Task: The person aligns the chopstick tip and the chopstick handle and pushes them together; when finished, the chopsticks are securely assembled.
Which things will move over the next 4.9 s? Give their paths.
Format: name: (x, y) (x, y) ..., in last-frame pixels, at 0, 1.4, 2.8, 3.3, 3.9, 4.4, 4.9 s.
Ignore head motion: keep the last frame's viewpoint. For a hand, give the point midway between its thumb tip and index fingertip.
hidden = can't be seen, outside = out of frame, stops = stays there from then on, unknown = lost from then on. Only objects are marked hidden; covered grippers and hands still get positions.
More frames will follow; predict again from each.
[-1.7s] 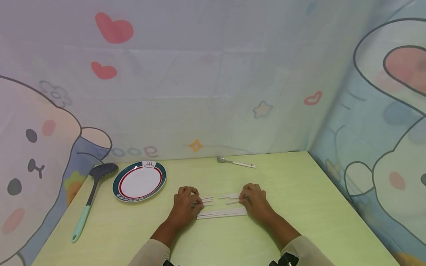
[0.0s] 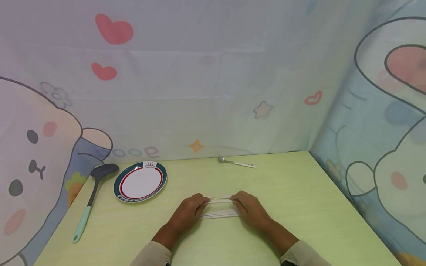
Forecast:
white chopstick tip: (211, 202) (213, 202) (213, 211) stops
white chopstick handle: (226, 201) (232, 200) (232, 208) stops
right hand: (229, 197) (231, 196) (236, 201) (239, 194) stops

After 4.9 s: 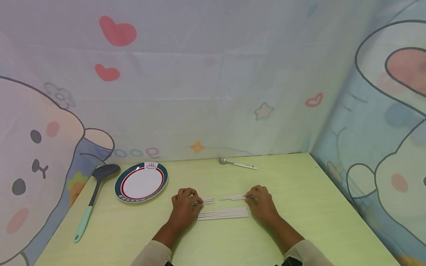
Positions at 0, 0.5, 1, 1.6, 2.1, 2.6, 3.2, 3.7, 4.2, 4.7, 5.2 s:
white chopstick tip: (206, 203) (206, 203) (208, 201) (212, 200) (212, 200) (212, 202) (213, 204) (216, 205) (213, 202) (212, 203) (213, 210)
white chopstick handle: (238, 199) (238, 199) (231, 199) (227, 199) (226, 199) (226, 200) (230, 203) (232, 204) (232, 201) (231, 201) (233, 208)
left hand: (202, 200) (200, 198) (204, 195) (206, 197) (207, 198) (207, 198) (209, 201) (212, 202) (210, 199) (205, 200) (206, 204)
right hand: (241, 195) (241, 194) (233, 192) (230, 194) (230, 194) (230, 195) (226, 199) (226, 200) (228, 198) (235, 196) (237, 197)

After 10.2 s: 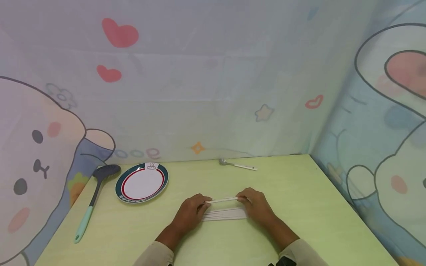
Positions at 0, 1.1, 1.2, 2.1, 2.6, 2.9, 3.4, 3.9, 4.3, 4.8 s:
white chopstick tip: (213, 201) (212, 209) (212, 209) (210, 210) (210, 210) (210, 210) hidden hidden hidden hidden
white chopstick handle: (231, 199) (232, 207) (232, 207) (234, 207) (234, 207) (234, 207) hidden hidden hidden hidden
left hand: (209, 198) (204, 204) (205, 204) (201, 197) (200, 198) (201, 195) (202, 194) (202, 194) (202, 194) (207, 197)

